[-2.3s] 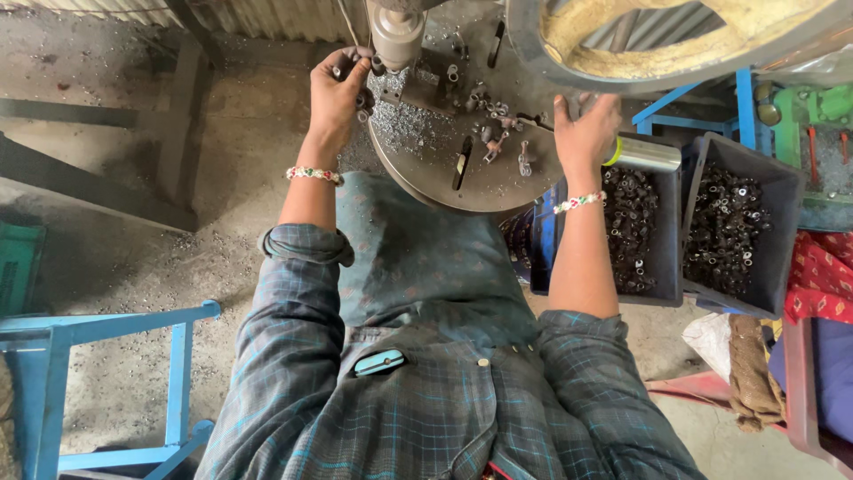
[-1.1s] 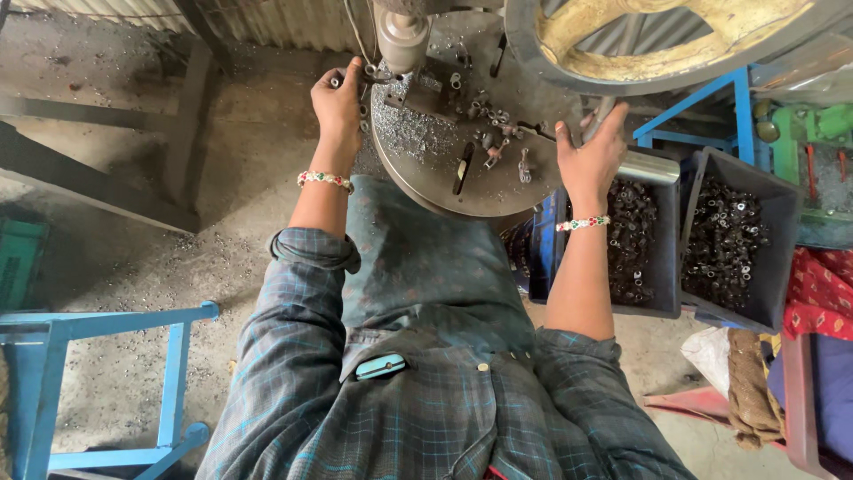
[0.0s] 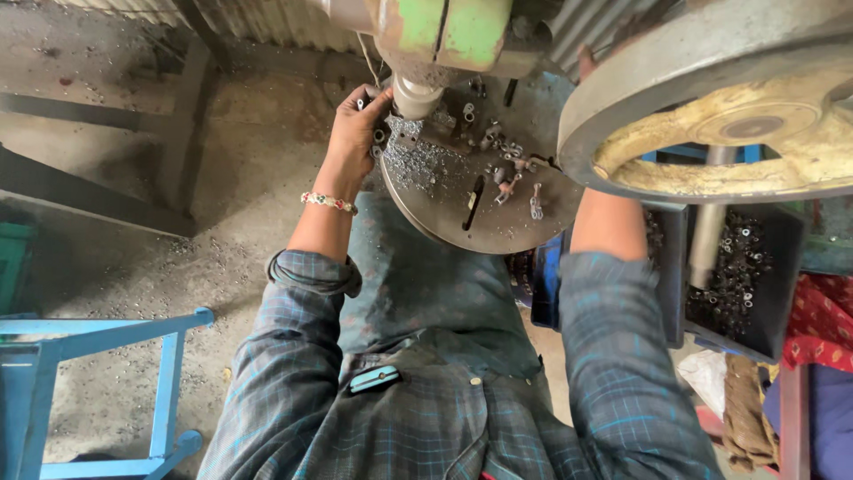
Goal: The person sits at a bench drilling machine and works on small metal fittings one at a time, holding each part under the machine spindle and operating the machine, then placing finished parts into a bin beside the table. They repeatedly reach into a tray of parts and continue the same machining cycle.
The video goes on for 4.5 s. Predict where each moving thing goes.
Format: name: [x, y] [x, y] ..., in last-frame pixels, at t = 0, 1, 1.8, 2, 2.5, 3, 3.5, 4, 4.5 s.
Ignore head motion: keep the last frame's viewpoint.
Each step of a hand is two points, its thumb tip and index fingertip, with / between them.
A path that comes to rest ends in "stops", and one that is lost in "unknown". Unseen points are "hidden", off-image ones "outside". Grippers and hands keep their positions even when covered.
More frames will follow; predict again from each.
steel feed lever: [653, 19] [604, 128] [602, 117] [605, 117] [613, 133] [642, 88] [645, 89] [641, 90] [637, 92]
large yellow spoked handwheel: [740, 117] [695, 170] [695, 170] [695, 170] [695, 170] [695, 170] [695, 170] [725, 104] [718, 69]
handful of small metal fittings: [375, 112] [404, 262] [558, 237] hidden hidden hidden hidden hidden hidden
handful of small metal fittings: hidden hidden hidden [501, 167] [458, 205] [376, 100] [384, 93] [381, 96] [335, 74]
left hand: [390, 90]/[383, 102] [400, 232]/[402, 233] [574, 248]/[568, 237] [529, 193]/[514, 171] [473, 217]/[463, 193] [372, 102]/[371, 91] [378, 90]/[383, 83] [386, 96]/[384, 91] [328, 65]/[327, 67]
right hand: [579, 52]/[627, 28] [561, 141]/[597, 132] [555, 135]/[592, 129] [560, 127]/[595, 127] [572, 135]/[606, 131] [577, 130]/[608, 120] [578, 133]/[596, 126] [586, 57]/[630, 34] [566, 139]/[617, 112]

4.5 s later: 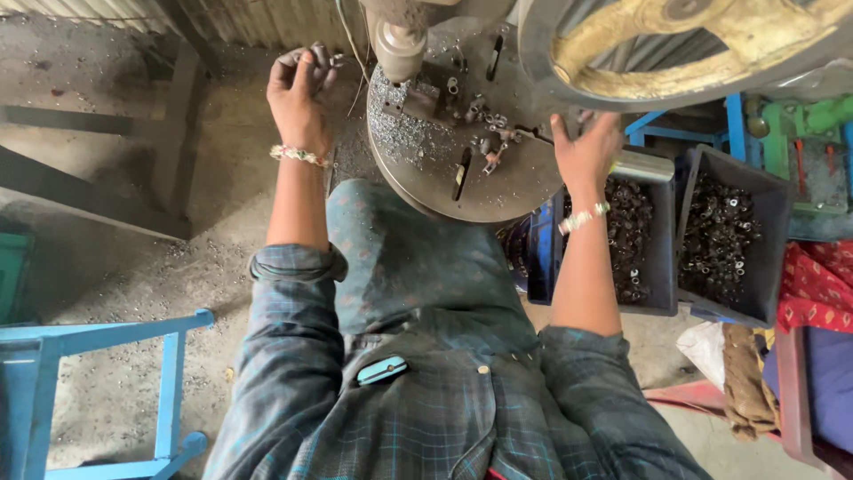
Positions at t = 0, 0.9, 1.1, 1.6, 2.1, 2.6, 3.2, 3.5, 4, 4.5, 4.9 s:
steel feed lever: [616, 64] [619, 57] hidden hidden hidden hidden [605, 83] [604, 93] [601, 108] [621, 78] outside
large yellow spoked handwheel: [686, 24] [675, 24] [689, 33] [715, 68] [730, 65] [665, 62] [666, 52] [666, 45] [666, 45] [707, 18] [736, 55]
handful of small metal fittings: [321, 60] [366, 75] [375, 88] [378, 93] [376, 94] [290, 103] [484, 135] [423, 151] [359, 85] [372, 82] [372, 78]
left hand: [314, 51]/[313, 53] [365, 56]/[360, 68] [368, 65]/[366, 79] [371, 73]/[369, 85] [379, 65]/[376, 75] [267, 72]/[278, 75] [494, 140]/[494, 118] [429, 144]/[437, 144] [358, 83]/[356, 77] [372, 80]/[377, 78] [379, 79]/[382, 77]
right hand: [550, 115]/[598, 85] [552, 118]/[598, 104] [551, 106]/[583, 90] [551, 61]/[588, 39] [576, 4]/outside [560, 129]/[618, 101] [559, 112]/[606, 94] [560, 114]/[621, 88] [562, 110]/[599, 101] [563, 109]/[592, 110] outside

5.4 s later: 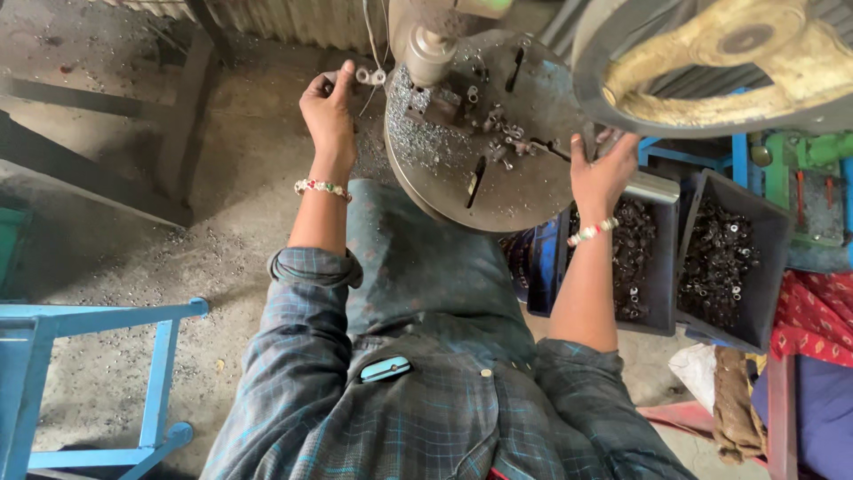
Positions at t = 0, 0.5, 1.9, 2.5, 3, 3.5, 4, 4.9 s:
steel feed lever: [613, 136] [613, 124] hidden [622, 123] [611, 91] [614, 97] [632, 94] [621, 121]
large yellow spoked handwheel: [736, 43] [705, 27] [750, 67] [677, 76] [692, 71] [713, 63] [744, 51] [744, 51]
handful of small metal fittings: [352, 80] [374, 77] [390, 92] [370, 147] [482, 140] [393, 131] [378, 83] [391, 100]
left hand: [352, 64]/[354, 77] [380, 57]/[370, 79] [400, 60]/[400, 70] [365, 118]/[366, 116] [498, 153]/[493, 139] [394, 98]/[390, 107] [378, 46]/[378, 57] [393, 86]/[394, 96]
right hand: [573, 134]/[614, 119] [568, 133]/[620, 113] [586, 14]/outside [577, 115]/[615, 102] [571, 89]/[626, 62] [579, 75]/[617, 68] [588, 95]/[647, 69] [600, 99]/[616, 112]

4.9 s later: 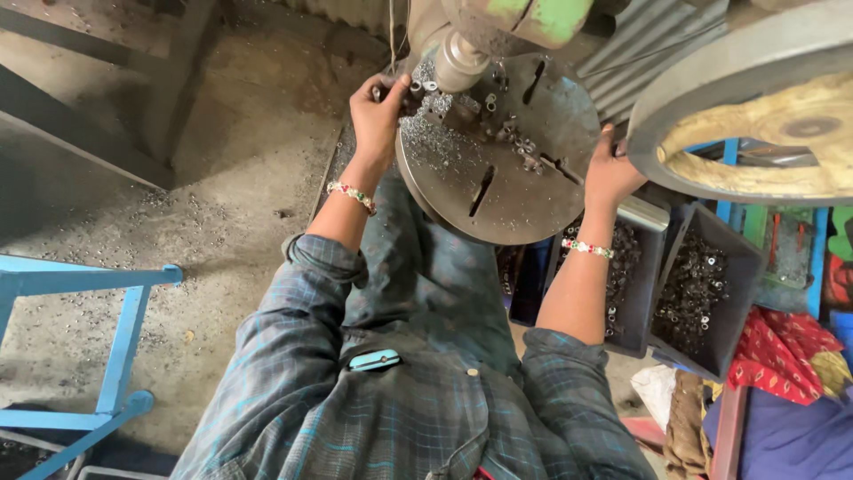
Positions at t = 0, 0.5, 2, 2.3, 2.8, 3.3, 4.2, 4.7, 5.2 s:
steel feed lever: [626, 147] [679, 81] [703, 62] [625, 99] [621, 119] [617, 140] [633, 131] [630, 149] [627, 151]
large yellow spoked handwheel: [793, 123] [785, 138] [772, 82] [766, 127] [763, 113] [760, 153] [760, 153] [760, 153] [759, 113]
handful of small metal fittings: [404, 92] [413, 90] [414, 75] [412, 86] [406, 72] [452, 159] [387, 125] [397, 71] [403, 95]
left hand: [407, 78]/[407, 88] [417, 80]/[420, 77] [423, 52]/[418, 64] [422, 66]/[420, 74] [393, 33]/[395, 34] [469, 176]/[464, 163] [383, 101]/[388, 101] [415, 70]/[409, 73] [406, 73]/[406, 84]
right hand: [609, 122]/[623, 137] [600, 102]/[661, 95] [588, 148]/[641, 135] [585, 91]/[657, 67] [576, 104]/[630, 87] [580, 143]/[646, 133] [583, 142]/[651, 132] [587, 148]/[638, 137] [586, 112]/[619, 94]

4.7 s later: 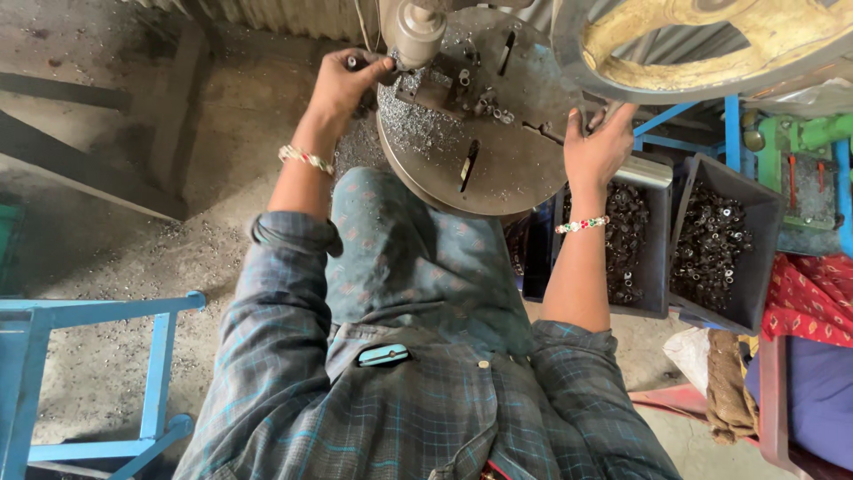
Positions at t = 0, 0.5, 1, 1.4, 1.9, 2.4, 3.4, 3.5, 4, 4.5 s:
steel feed lever: [616, 107] [613, 109] [610, 111] [608, 112] [634, 73] outside [555, 76] [558, 74] [557, 73] [587, 94]
large yellow spoked handwheel: [713, 24] [725, 34] [726, 44] [697, 26] [712, 25] [734, 72] [521, 33] stops
handful of small metal fittings: [373, 67] [383, 90] [378, 82] [361, 79] [377, 81] [382, 78] [522, 249] hidden hidden hidden
handful of dark metal fittings: hidden hidden hidden hidden hidden hidden hidden hidden [485, 187] [484, 167]
left hand: [390, 62]/[386, 67] [383, 68]/[385, 79] [381, 62]/[383, 65] [362, 50]/[357, 77] [390, 47]/[381, 67] [392, 54]/[395, 61] [545, 216]/[540, 225] [626, 211]/[594, 210] [497, 197]/[497, 188] [500, 61]/[485, 32]
right hand: [573, 113]/[621, 92] [568, 78]/[597, 54] [570, 42]/[608, 14] [563, 121]/[623, 89] [560, 105]/[594, 96] outside [510, 108]/[587, 60] [514, 110]/[591, 65] [521, 111]/[576, 84] [545, 122]/[599, 97]

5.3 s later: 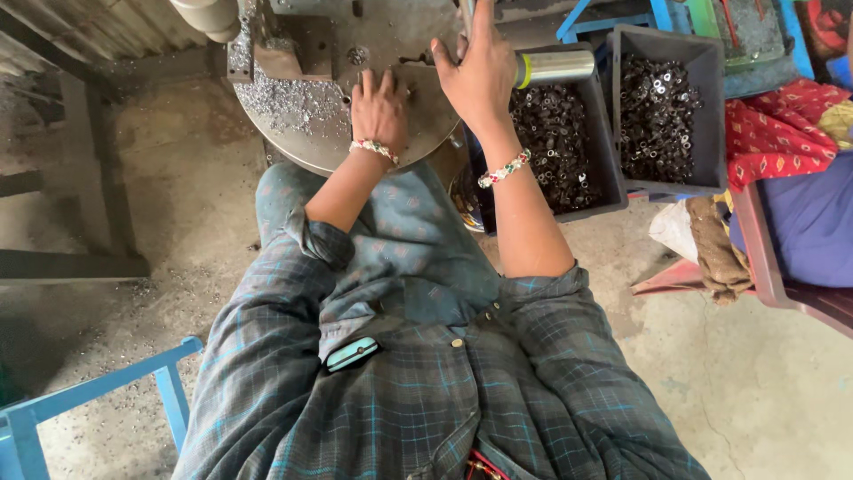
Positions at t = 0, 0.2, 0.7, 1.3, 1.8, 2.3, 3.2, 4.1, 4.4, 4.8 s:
steel feed lever: [468, 13] [467, 17] [489, 6] [499, 27] hidden hidden outside [494, 4] [493, 13] [483, 15]
handful of dark metal fittings: [386, 88] [388, 72] [291, 132] [229, 59] [235, 63] [240, 69] [235, 54] [231, 56] [183, 114] [348, 89]
left hand: [403, 106]/[400, 78] [405, 98]/[400, 69] [277, 136]/[281, 129] [237, 65]/[227, 50] [224, 51]/[227, 53] [222, 62]/[221, 55] [224, 34]/[228, 46] [189, 34]/[202, 41] [151, 92]/[159, 92] [372, 88]/[338, 86]
right hand: [436, 42]/outside [435, 41]/outside [453, 42]/outside [461, 44]/[497, 8] [434, 4]/outside outside [457, 47]/[475, 42] unknown

